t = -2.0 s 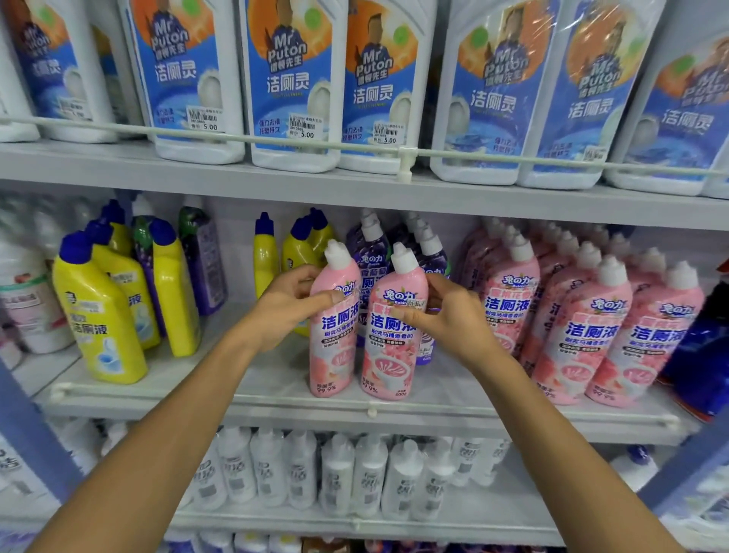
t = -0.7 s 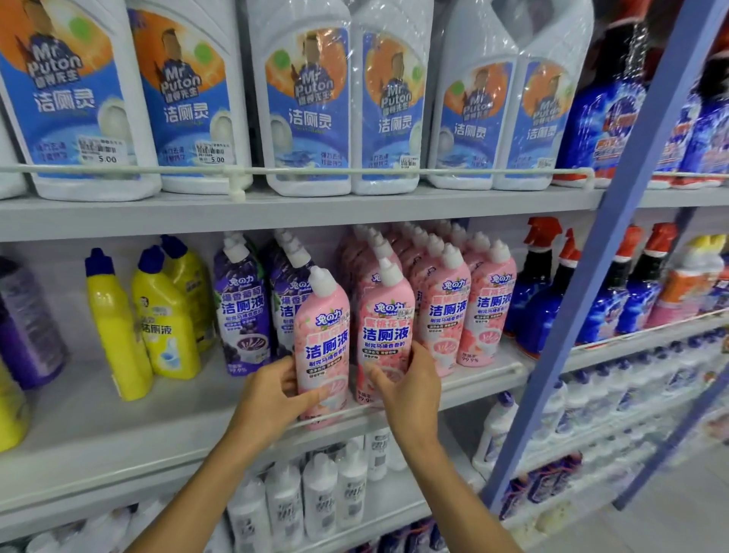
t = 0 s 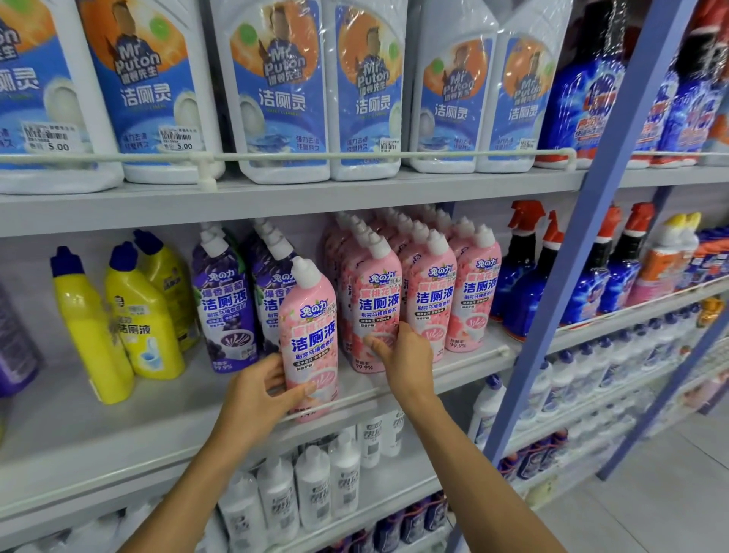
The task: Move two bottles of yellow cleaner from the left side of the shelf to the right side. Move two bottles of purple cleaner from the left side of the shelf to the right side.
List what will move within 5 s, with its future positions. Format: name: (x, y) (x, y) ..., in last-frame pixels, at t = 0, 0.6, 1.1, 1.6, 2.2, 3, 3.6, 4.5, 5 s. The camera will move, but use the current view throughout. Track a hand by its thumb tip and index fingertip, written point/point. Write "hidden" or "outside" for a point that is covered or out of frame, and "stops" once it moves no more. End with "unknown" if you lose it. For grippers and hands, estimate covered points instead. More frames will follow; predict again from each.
pink cleaner bottle with white cap: (309, 342) (323, 339) (324, 333) (326, 332) (325, 331) (403, 316) stops
left hand: (313, 390)/(307, 361) (326, 388)/(321, 358) (324, 385)/(323, 364) (325, 386)/(318, 369) (284, 399)/(263, 358) (266, 396)/(247, 365) (263, 428)/(235, 397) (144, 471)/(118, 430) (49, 388)/(30, 352)
right hand: (368, 338)/(388, 337) (370, 338)/(390, 339) (376, 369)/(392, 345) (358, 373)/(379, 319) (295, 339)/(340, 298) (378, 313)/(427, 280) (397, 340)/(426, 299) (205, 445)/(226, 384) (73, 377)/(110, 333)

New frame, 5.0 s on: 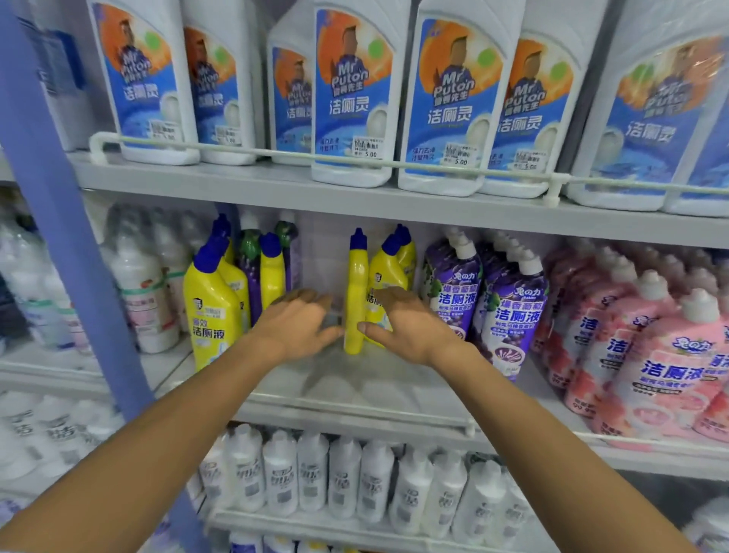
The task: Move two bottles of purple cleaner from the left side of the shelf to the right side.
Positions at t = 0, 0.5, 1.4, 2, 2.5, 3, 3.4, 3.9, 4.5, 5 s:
purple cleaner bottle with white cap: (251, 268) (251, 272) (253, 279) (250, 275) (246, 273) (254, 287) (255, 288) (256, 292) (264, 310) (304, 327)
purple cleaner bottle with white cap: (286, 253) (286, 253) (291, 270) (293, 268) (302, 287) (306, 297) (306, 295) (309, 298) (321, 310) (361, 329)
left hand: (344, 328)/(330, 298) (295, 270)/(274, 248) (261, 228)/(235, 226) (263, 230)/(251, 217) (258, 241)/(247, 232) (267, 253)/(263, 237) (269, 246)/(260, 239) (273, 245)/(261, 244) (284, 248)/(273, 242) (330, 254)/(306, 259)
right hand: (361, 325)/(377, 300) (299, 272)/(309, 255) (278, 228)/(293, 235) (286, 242)/(298, 234) (293, 259)/(308, 256) (302, 267)/(315, 266) (293, 266)/(309, 261) (298, 265)/(312, 263) (313, 274)/(332, 275) (365, 294)/(381, 296)

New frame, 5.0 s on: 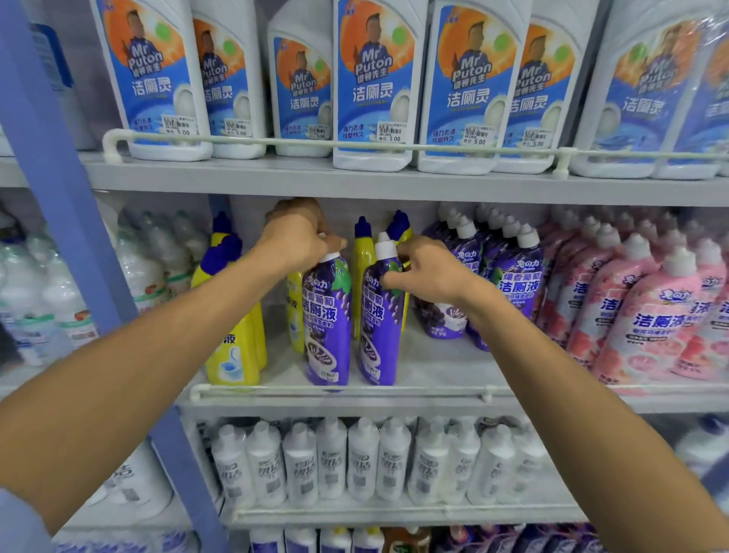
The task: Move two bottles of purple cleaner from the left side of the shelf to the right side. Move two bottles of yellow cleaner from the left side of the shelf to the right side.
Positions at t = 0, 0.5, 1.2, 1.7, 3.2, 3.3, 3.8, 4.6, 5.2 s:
purple cleaner bottle with white cap: (327, 317) (337, 314) (335, 314) (353, 316) (461, 293) stops
purple cleaner bottle with white cap: (382, 314) (383, 313) (393, 311) (429, 316) (524, 304) stops
left hand: (348, 242)/(323, 249) (358, 262)/(336, 267) (349, 315)/(329, 280) (369, 341)/(346, 321) (461, 330)/(441, 325) (461, 329)/(442, 326) (459, 332)/(441, 326) (464, 351)/(445, 331) (390, 458)/(348, 401)
right hand: (386, 279)/(401, 279) (377, 289)/(385, 274) (397, 311)/(399, 284) (437, 327)/(437, 307) (513, 337)/(534, 325) (513, 338)/(534, 326) (510, 337)/(533, 326) (522, 363)/(540, 354) (439, 448)/(445, 384)

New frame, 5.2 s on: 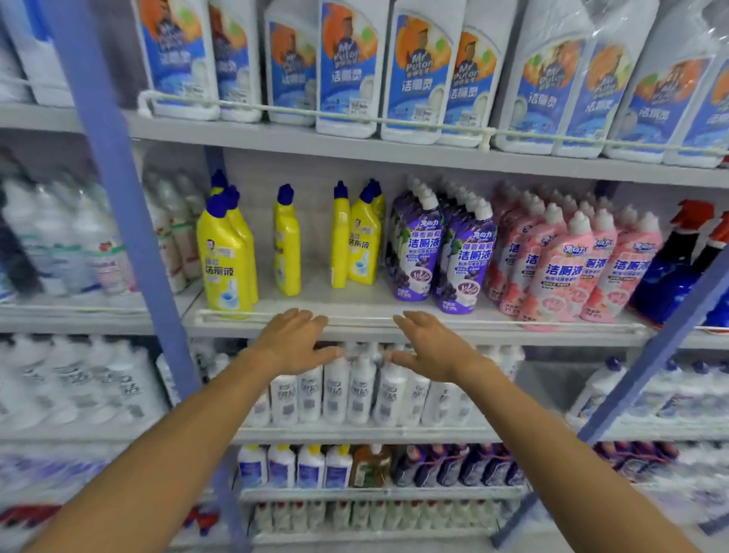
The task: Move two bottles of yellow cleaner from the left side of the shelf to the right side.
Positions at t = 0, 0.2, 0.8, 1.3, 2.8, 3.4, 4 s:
left hand: (350, 351)/(321, 324) (291, 338)/(271, 308) (238, 264)/(203, 242) (241, 272)/(220, 245) (259, 269)/(223, 250) (250, 269)/(214, 249) (251, 267)/(213, 247)
right hand: (388, 351)/(397, 311) (333, 332)/(344, 295) (279, 242)/(294, 232) (289, 237)/(303, 231) (286, 245)/(299, 233) (287, 250)/(304, 247) (292, 269)/(308, 266)

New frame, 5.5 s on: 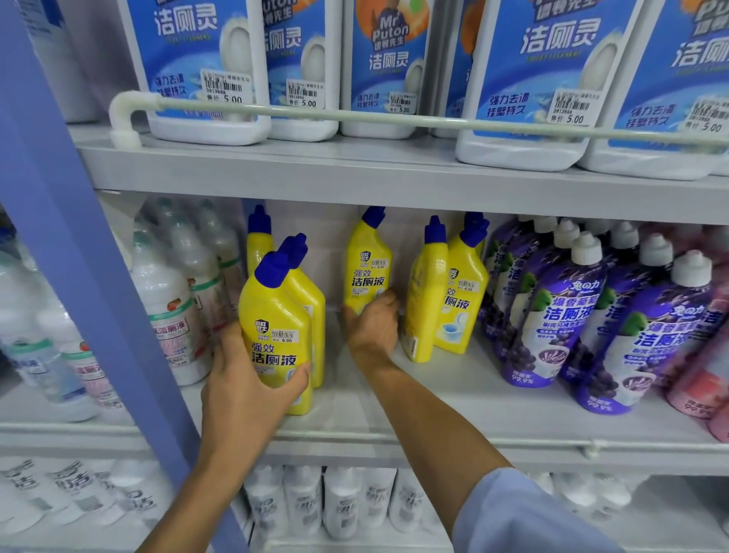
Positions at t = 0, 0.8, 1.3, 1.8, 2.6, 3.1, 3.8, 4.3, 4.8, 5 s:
yellow cleaner bottle with blue cap: (367, 265) (366, 280) stops
yellow cleaner bottle with blue cap: (426, 293) (426, 293) (426, 293) (428, 298) (393, 315) (387, 315) (388, 310) (388, 303) (375, 283) (372, 278)
left hand: (307, 367)/(253, 328) (308, 366)/(251, 332) (307, 369)/(251, 336) (308, 369)/(253, 334) (307, 369)/(253, 335) (307, 370)/(254, 338) stops
right hand: (340, 307)/(380, 301) (374, 366)/(388, 331) (431, 344)/(453, 298) (425, 267)/(447, 254) (407, 291)/(407, 281) (382, 293)/(408, 289) (366, 324)/(398, 285) (360, 347)/(405, 326) (352, 325)/(396, 314) (348, 317)/(392, 308)

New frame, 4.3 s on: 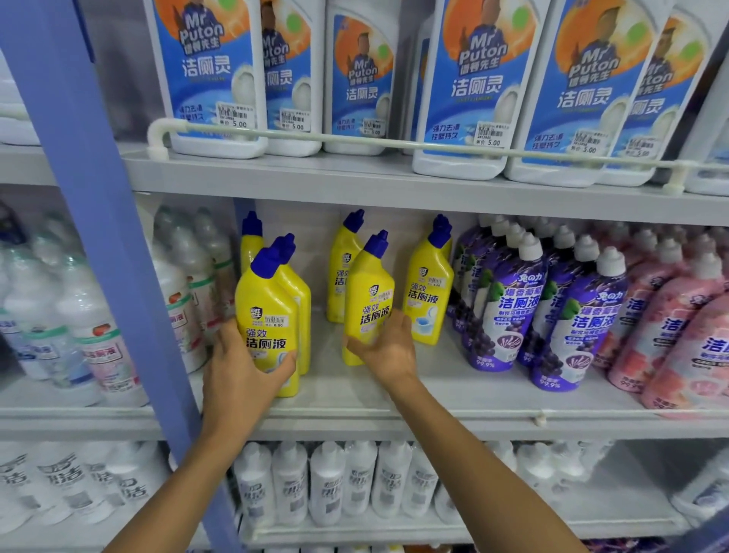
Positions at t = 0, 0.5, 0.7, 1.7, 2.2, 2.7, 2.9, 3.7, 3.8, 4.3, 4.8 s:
yellow cleaner bottle with blue cap: (268, 325) (266, 324) (267, 325) (268, 323) (306, 326) (327, 326) (332, 325) (355, 304) (355, 301) (351, 295) (349, 293)
yellow cleaner bottle with blue cap: (368, 301) (356, 285) (353, 280) (353, 268) stops
yellow cleaner bottle with blue cap: (427, 287) (427, 287) (427, 287) (427, 287) (427, 287) (435, 291) (432, 286) (420, 274) (421, 273) (411, 269) (407, 268)
left hand: (294, 355)/(249, 330) (293, 355)/(249, 331) (293, 355)/(248, 330) (297, 353)/(251, 333) (331, 357)/(282, 330) (351, 356)/(305, 335) (356, 354)/(310, 332) (376, 334)/(335, 316) (376, 330)/(337, 314) (373, 318)/(332, 303) (370, 316)/(330, 301)
right hand: (341, 336)/(382, 318) (335, 319)/(374, 308) (331, 312)/(370, 304) (353, 325)/(373, 305) (377, 351)/(396, 322) (421, 288)/(448, 253) (425, 283)/(445, 259) (410, 284)/(426, 260) (404, 292)/(427, 268) (393, 291)/(416, 273) (390, 289)/(412, 274)

